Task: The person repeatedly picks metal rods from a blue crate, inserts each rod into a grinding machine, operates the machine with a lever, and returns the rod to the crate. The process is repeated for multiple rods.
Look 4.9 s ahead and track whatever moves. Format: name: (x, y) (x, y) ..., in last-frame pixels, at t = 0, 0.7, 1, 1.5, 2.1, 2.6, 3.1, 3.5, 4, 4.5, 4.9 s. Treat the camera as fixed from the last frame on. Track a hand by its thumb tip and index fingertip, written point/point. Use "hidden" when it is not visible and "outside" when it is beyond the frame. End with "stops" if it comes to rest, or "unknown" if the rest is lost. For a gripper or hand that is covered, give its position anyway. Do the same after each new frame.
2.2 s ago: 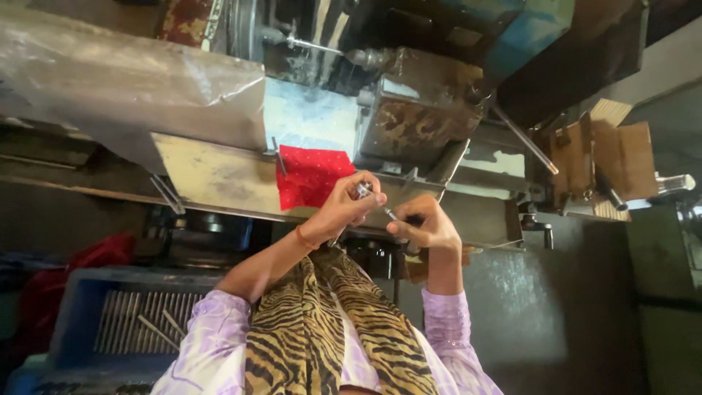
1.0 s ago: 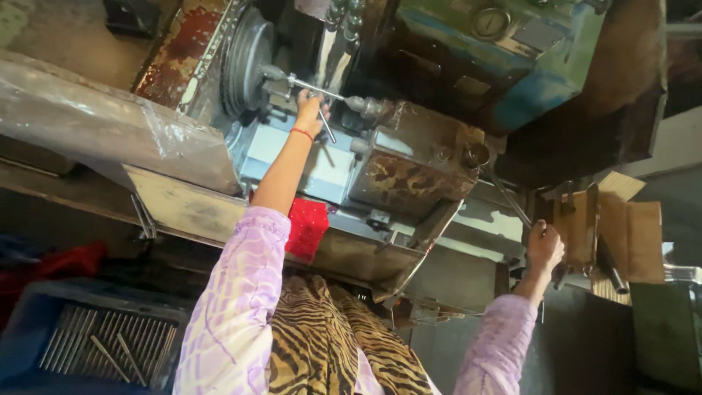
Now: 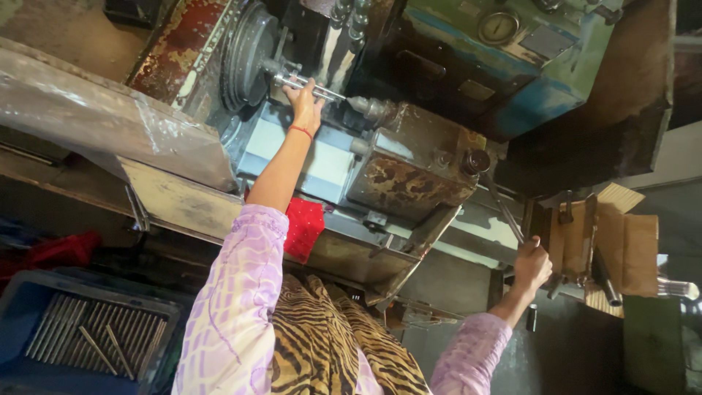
long steel machine lever: (507, 214) (516, 226) stops
slim steel rod: (303, 89) (307, 84) (295, 155) (259, 267) (269, 339) outside outside outside hidden hidden hidden
ring-shaped steel driving clamp with screw: (282, 79) (286, 64) (290, 94) (299, 228) (300, 282) (254, 315) (186, 321) (217, 320) (236, 342) (205, 352) (202, 355)
left hand: (315, 69)/(294, 62) (308, 50)/(293, 52) (304, 111)/(300, 124) (302, 250)/(290, 254) (304, 304)/(291, 315) (252, 349)/(241, 367) (161, 389)/(169, 388) (136, 381)/(129, 371) outside outside outside
right hand: (537, 231)/(531, 243) (477, 295)/(487, 300) (402, 329)/(398, 331) (373, 297)/(364, 296) (327, 314)/(315, 319) (281, 344)/(269, 342) (177, 384)/(181, 374) outside/(200, 393) outside/(220, 389) outside outside

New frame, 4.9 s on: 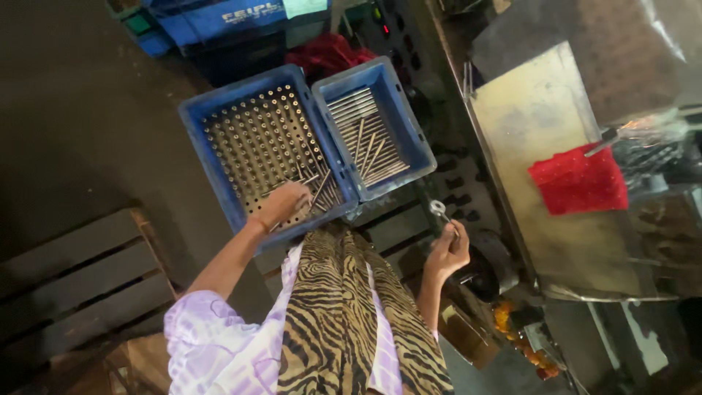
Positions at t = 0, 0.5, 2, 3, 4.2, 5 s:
slim steel rod: (303, 184) hidden (481, 234) (506, 292) (399, 219) (531, 197)
ring-shaped steel driving clamp with screw: (438, 207) (442, 211) (484, 231) (537, 291) (424, 195) (562, 175)
left hand: (310, 201)/(308, 202) (301, 221)/(299, 220) (501, 253)/(498, 242) (552, 313)/(544, 306) (428, 192)/(417, 195) (571, 182)/(564, 179)
right hand: (449, 226)/(452, 221) (451, 231)/(454, 226) (506, 267)/(483, 265) (517, 324)/(519, 335) (493, 265)/(485, 272) (572, 228)/(574, 227)

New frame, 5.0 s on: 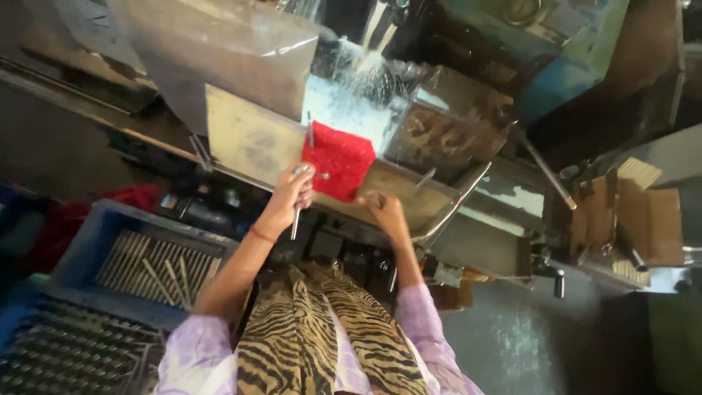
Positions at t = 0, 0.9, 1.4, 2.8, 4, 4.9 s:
long steel machine lever: (547, 172) (542, 154) (539, 157) (540, 153) (553, 161) (546, 166)
slim steel rod: hidden hidden (372, 44) (363, 49) (362, 48) (272, 172)
slim steel rod: (297, 208) (372, 77) (370, 76) (369, 51) stops
ring-shaped steel driving clamp with screw: (302, 171) (359, 50) (361, 51) (350, 41) stops
ring-shaped steel driving clamp with screw: hidden hidden (350, 33) (344, 37) (343, 36) (275, 168)
left hand: (312, 170)/(308, 171) (380, 32)/(375, 30) (377, 33)/(366, 23) (374, 33)/(354, 25) (372, 27)/(352, 23) (293, 167)/(270, 166)
right hand: (359, 196)/(363, 191) (576, 157)/(570, 181) (574, 162)/(566, 186) (580, 161)/(573, 176) (548, 195)/(578, 186) (413, 251)/(406, 247)

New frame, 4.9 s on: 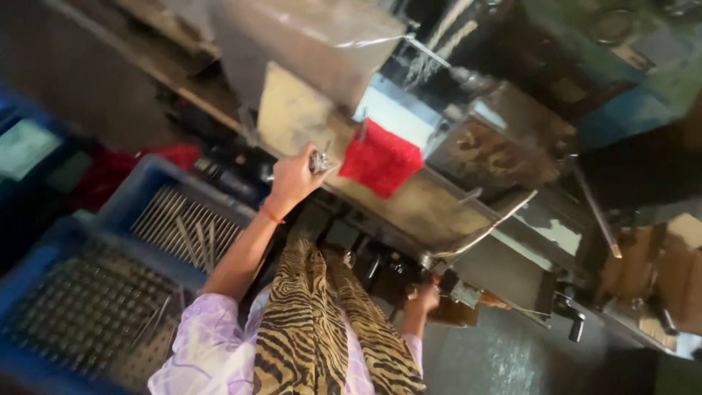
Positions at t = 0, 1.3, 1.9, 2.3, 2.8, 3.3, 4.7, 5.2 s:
slim steel rod: (316, 165) (175, 262) (222, 241) hidden hidden hidden hidden hidden
slim steel rod: hidden hidden hidden hidden (141, 325) (192, 304) (239, 297) (231, 328)
ring-shaped steel driving clamp with screw: (319, 161) (175, 261) (207, 221) (270, 259) (274, 272) (228, 283) (243, 293) (238, 322)
left hand: (337, 164)/(315, 159) (189, 243)/(184, 259) (237, 237)/(226, 238) (186, 292)/(191, 286) (148, 335)/(145, 329) (189, 283)/(202, 278) (262, 300)/(260, 296) (256, 336)/(248, 322)
right hand: (435, 267)/(429, 261) (214, 239)/(208, 246) (237, 232)/(238, 225) (295, 271)/(299, 263) (297, 281)/(301, 274) (254, 290)/(258, 281) (269, 307)/(278, 301) (264, 334)/(278, 326)

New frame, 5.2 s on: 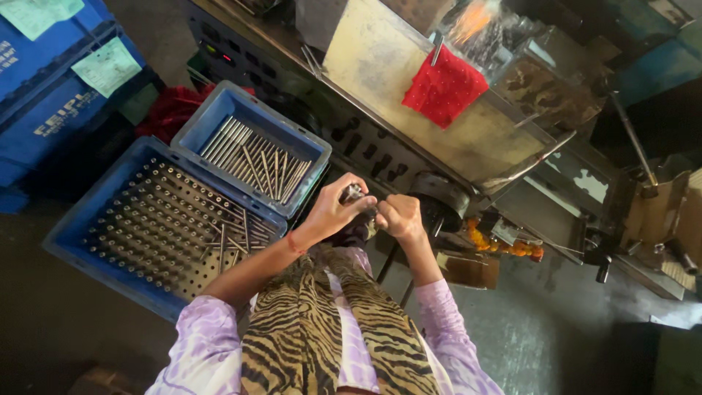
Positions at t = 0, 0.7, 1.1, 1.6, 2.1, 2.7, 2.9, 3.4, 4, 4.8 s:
slim steel rod: (350, 196) (342, 217) (350, 197) (271, 209) (278, 200) (381, 124) (441, 95) (503, 26) (497, 26) (495, 16)
ring-shaped steel driving clamp with screw: (354, 192) (360, 186) (356, 191) (257, 191) (267, 180) (388, 90) (467, 60) hidden hidden outside
left hand: (373, 202)/(363, 192) (375, 192)/(370, 191) (374, 196)/(366, 198) (270, 186)/(267, 188) (260, 158)/(262, 176) (392, 80)/(383, 87) (480, 65)/(475, 65) outside outside outside
right hand: (371, 209)/(381, 206) (387, 225)/(400, 224) (384, 224)/(389, 232) (369, 228)/(371, 237) (364, 216)/(366, 223) (478, 154)/(460, 170) (560, 132)/(535, 146) (673, 125)/(677, 144) (671, 134)/(657, 157) (664, 144)/(648, 164)

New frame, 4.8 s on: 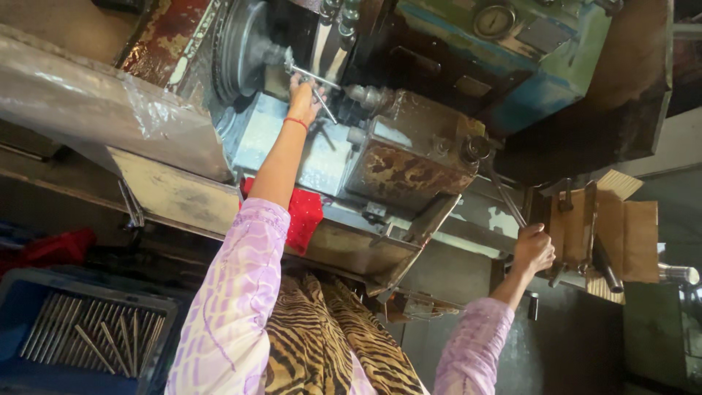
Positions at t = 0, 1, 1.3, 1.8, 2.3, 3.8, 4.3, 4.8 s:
long steel machine lever: (508, 200) (510, 193) (509, 192) (507, 194) (520, 208) hidden hidden hidden
slim steel rod: (317, 77) (321, 91) (312, 87) (305, 81) (308, 69) outside outside outside
slim steel rod: (324, 104) (333, 86) (322, 82) (317, 74) (328, 85) hidden hidden hidden
ring-shaped steel driving clamp with screw: (291, 64) (300, 68) (287, 69) (280, 68) (280, 25) outside outside (149, 365)
ring-shaped steel driving clamp with screw: (306, 80) (311, 70) (298, 68) (290, 60) hidden hidden hidden hidden
left hand: (317, 68)/(306, 55) (335, 65)/(314, 58) (323, 65)/(299, 53) (314, 60)/(285, 49) (307, 36)/(301, 39) outside outside (112, 394)/(109, 376)
right hand: (543, 216)/(535, 234) (554, 205)/(544, 225) (552, 207)/(545, 225) (543, 210)/(538, 229) (468, 294)/(462, 293) (96, 370)/(106, 381) outside/(47, 393) (182, 373)/(186, 359)

